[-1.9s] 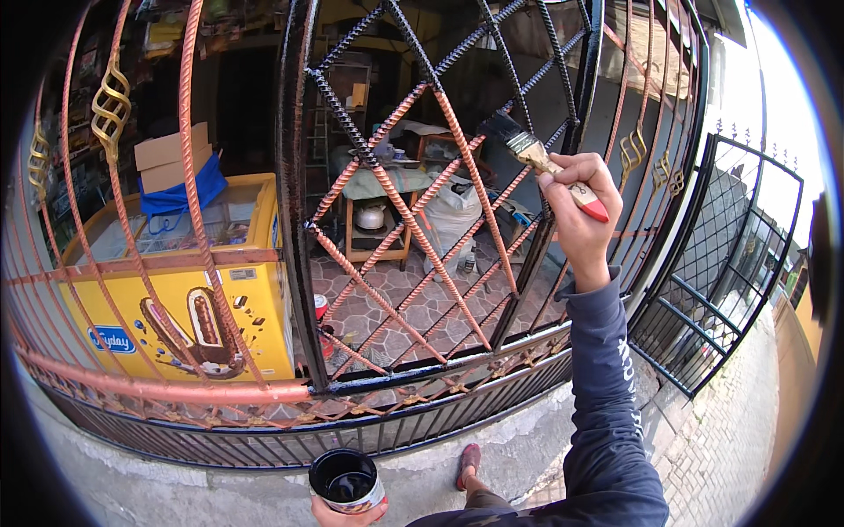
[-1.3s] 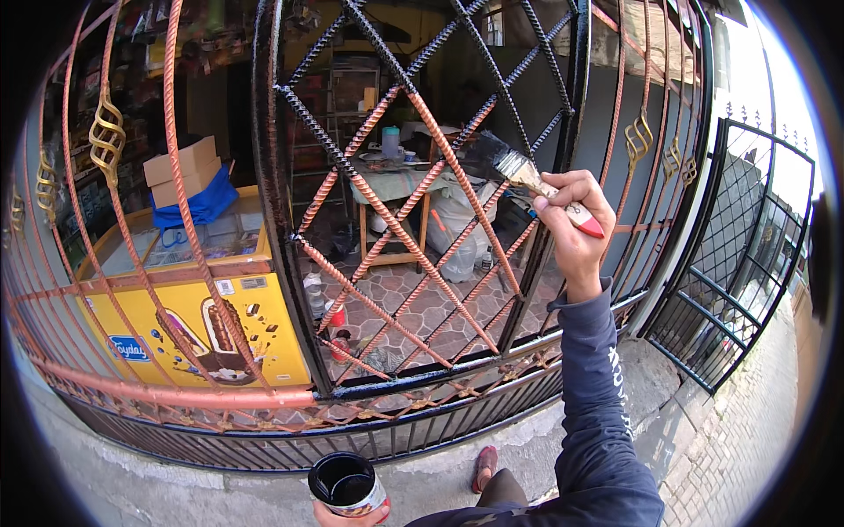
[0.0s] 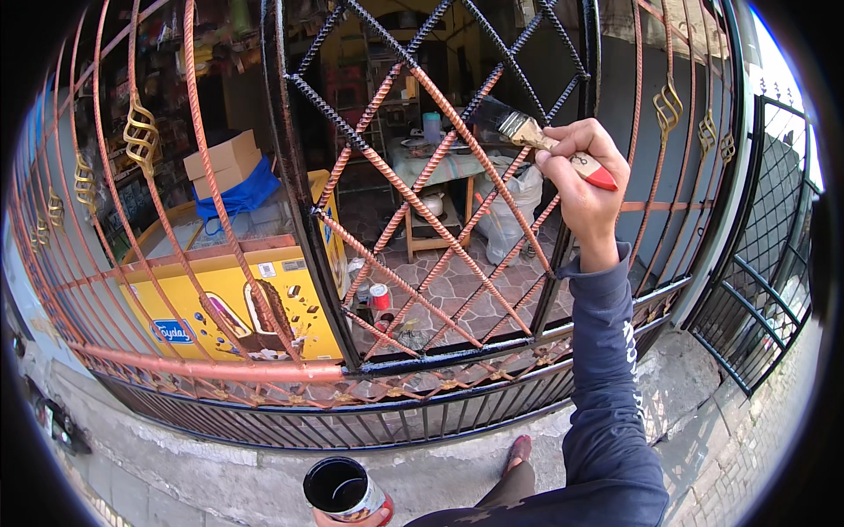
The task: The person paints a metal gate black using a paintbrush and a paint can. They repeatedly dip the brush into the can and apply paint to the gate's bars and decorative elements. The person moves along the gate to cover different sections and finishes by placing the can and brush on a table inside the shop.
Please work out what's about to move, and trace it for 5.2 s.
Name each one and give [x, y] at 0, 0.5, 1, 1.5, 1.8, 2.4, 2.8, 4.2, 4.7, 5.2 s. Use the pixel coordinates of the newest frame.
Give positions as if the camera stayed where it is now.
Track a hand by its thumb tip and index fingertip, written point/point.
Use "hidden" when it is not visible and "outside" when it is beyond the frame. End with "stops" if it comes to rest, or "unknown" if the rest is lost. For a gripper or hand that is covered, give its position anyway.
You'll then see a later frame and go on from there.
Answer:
paintbrush with red-tipped wooden handle: [543, 141] [551, 119] [560, 113] [561, 118] [552, 116] [537, 131] [522, 111] [539, 116] [500, 127] [507, 142]
open can of black paint: [343, 490] [356, 490] [357, 489] [356, 489] [354, 489] [351, 489] [342, 496] hidden hidden [325, 508]
left hand: [384, 505]/[341, 478] [396, 505]/[354, 477] [394, 503]/[358, 476] [394, 504]/[356, 477] [393, 504]/[354, 475] [389, 507]/[353, 476] [381, 513]/[341, 480] unknown
right hand: [540, 155]/[548, 150] [547, 126]/[551, 120] [555, 120]/[564, 117] [554, 121]/[562, 119] [547, 121]/[554, 118] [526, 131]/[542, 135] [506, 123]/[521, 118] [549, 103]/[538, 108] [499, 120]/[505, 122] [511, 136]/[506, 135]

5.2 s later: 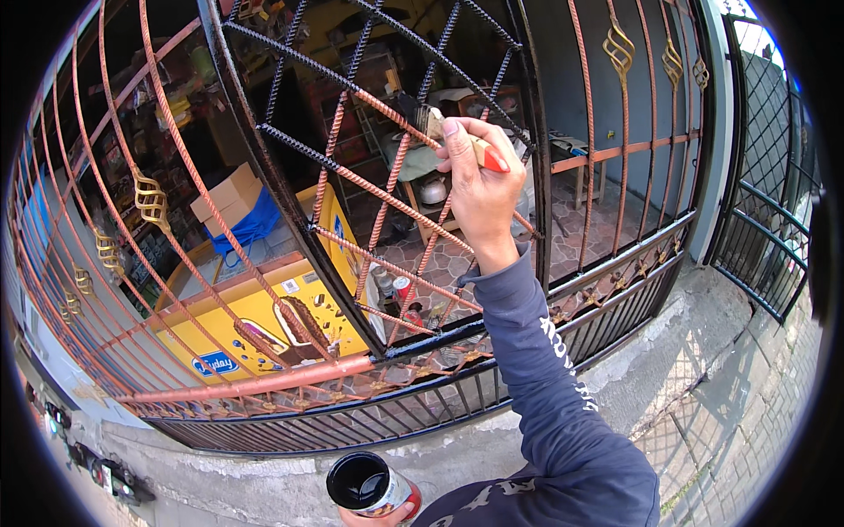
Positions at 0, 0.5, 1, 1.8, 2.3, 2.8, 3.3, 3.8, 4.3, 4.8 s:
paintbrush with red-tipped wooden handle: [448, 133] [476, 133] [476, 129] [492, 124] [499, 120] [485, 109] [491, 106] [482, 111] [512, 234] [604, 345]
open can of black paint: [371, 486] [367, 488] [369, 485] [361, 490] [375, 493] [378, 499] [377, 504] [375, 499] [368, 493] [428, 469]
left hand: [411, 500]/[371, 475] [406, 499]/[370, 477] [408, 495]/[369, 475] [398, 493]/[358, 482] [405, 482]/[363, 471] [406, 485]/[366, 475] [409, 489]/[368, 479] [411, 494]/[369, 483] [406, 499]/[363, 480] [473, 488]/[423, 459]
right hand: [448, 128]/[448, 126] [501, 129]/[491, 126] [498, 119]/[489, 119] [505, 117]/[496, 115] [505, 109]/[496, 107] [503, 98]/[494, 99] [509, 97]/[502, 96] [499, 105]/[495, 102] [540, 241]/[532, 232] [625, 354]/[629, 337]

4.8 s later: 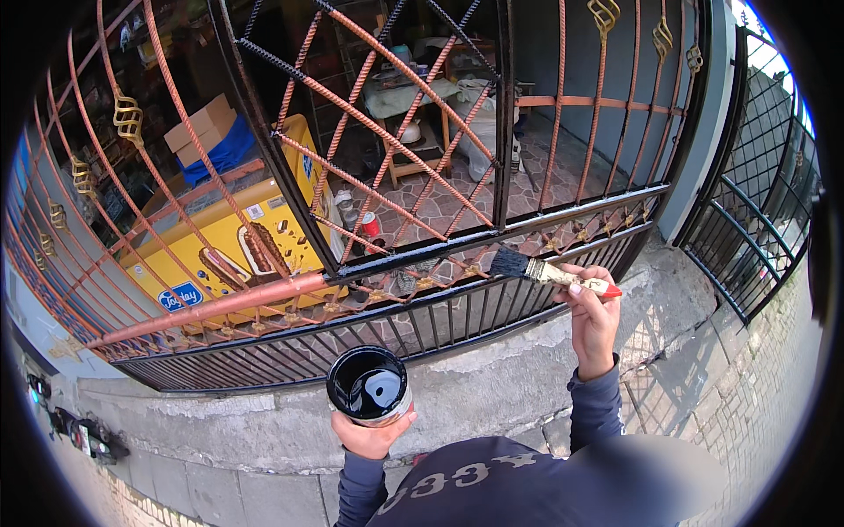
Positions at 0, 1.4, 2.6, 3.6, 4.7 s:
paintbrush with red-tipped wooden handle: [555, 275] [531, 397] [430, 351] [431, 376] [452, 414]
open can of black paint: [371, 387] [489, 395] [419, 371] [422, 381] [411, 401]
left hand: [415, 413]/[366, 376] [498, 408]/[445, 365] [426, 395]/[385, 342] [426, 406]/[386, 356] [418, 425]/[382, 375]
right hand: [576, 288]/[582, 271] [533, 409]/[533, 390] [424, 356]/[435, 341] [435, 386]/[438, 369] [478, 432]/[467, 434]

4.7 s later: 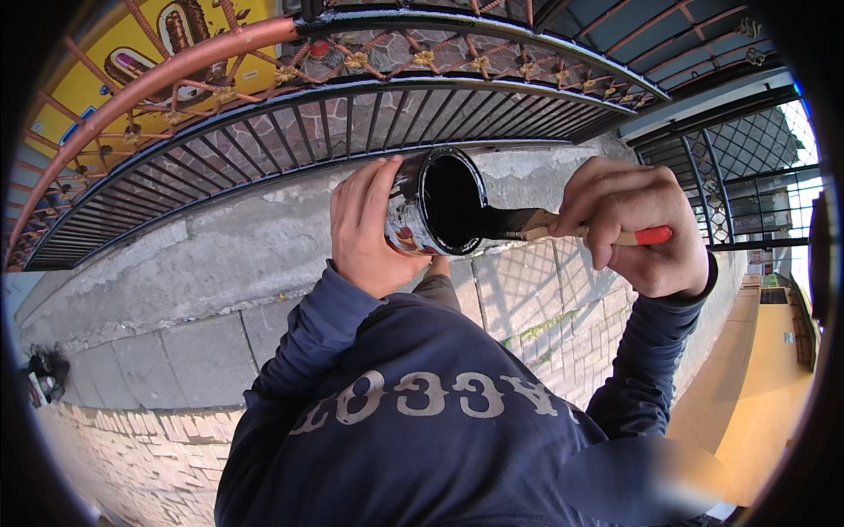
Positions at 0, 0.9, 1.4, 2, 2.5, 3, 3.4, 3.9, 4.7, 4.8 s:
paintbrush with red-tipped wooden handle: [561, 228] [542, 224] [554, 183] outside hidden hidden hidden hidden hidden hidden
open can of black paint: [434, 203] [426, 208] [411, 186] [355, 180] [286, 62] outside outside outside [232, 3] [230, 1]
left hand: [429, 241]/[400, 156] [419, 244]/[382, 163] [425, 230]/[367, 154] [404, 222]/[319, 160] [326, 117]/[286, 38] [325, 49]/outside [344, 31]/outside [330, 28]/outside [275, 35]/outside [273, 33]/outside
right hand: [595, 261]/[602, 263] [565, 227]/[576, 217] [577, 190]/[581, 178] [630, 13]/[639, 7] unknown

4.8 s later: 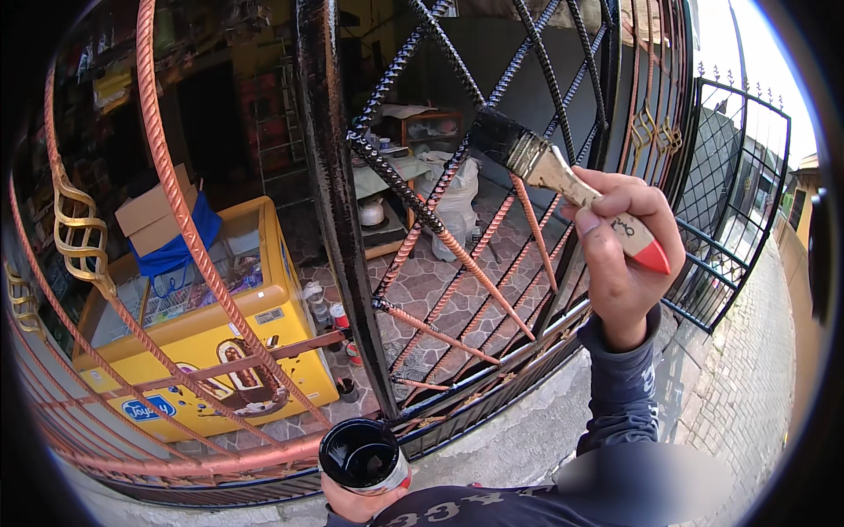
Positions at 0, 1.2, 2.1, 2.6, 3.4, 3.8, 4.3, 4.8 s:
paintbrush with red-tipped wooden handle: [568, 186] [535, 216] [525, 223] [511, 221] [508, 227] [512, 226] [529, 217] [536, 211]
open can of black paint: [364, 458] [354, 458] [367, 449] [380, 440] [385, 452] [378, 450] stops
left hand: [416, 488]/[376, 435] [402, 489]/[354, 430] [418, 476]/[365, 423] [427, 465]/[373, 417] [433, 466]/[365, 427] [425, 466]/[360, 428] [431, 458]/[372, 414] [425, 463]/[368, 421]
right hand: [578, 220]/[588, 205] [536, 250]/[551, 232] [548, 256]/[551, 242] [535, 256]/[540, 242] [526, 257]/[526, 248] [533, 248]/[531, 242] [548, 237]/[543, 227] [554, 232]/[551, 225]

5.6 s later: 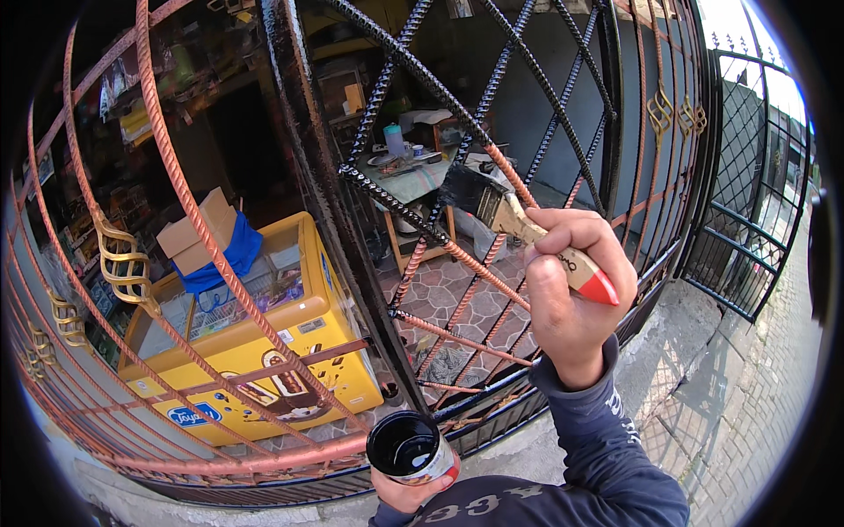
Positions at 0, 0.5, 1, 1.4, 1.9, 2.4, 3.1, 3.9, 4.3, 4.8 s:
paintbrush with red-tipped wooden handle: [527, 229] [548, 218] [523, 227] [545, 205] [567, 216] [535, 241] [573, 226] [574, 246] [563, 230] [585, 188]
open can of black paint: [411, 449] [408, 451] [393, 457] [382, 457] [394, 457] [409, 457] [422, 447] [454, 451] stops
left hand: [451, 474]/[411, 432] [446, 484]/[414, 432] [424, 483]/[396, 434] [422, 488]/[398, 433] [430, 471]/[399, 422] [442, 469]/[402, 425] [463, 466]/[415, 427] [497, 466]/[437, 432] [502, 464]/[445, 433] [501, 465]/[438, 428]
right hand: [537, 256]/[540, 247] [566, 236]/[570, 229] [524, 270]/[523, 258] [550, 243]/[551, 232] [556, 252]/[560, 245] [523, 284]/[534, 274] [573, 268]/[586, 261] [579, 283]/[591, 274] [559, 277]/[573, 266] [599, 211]/[595, 204]

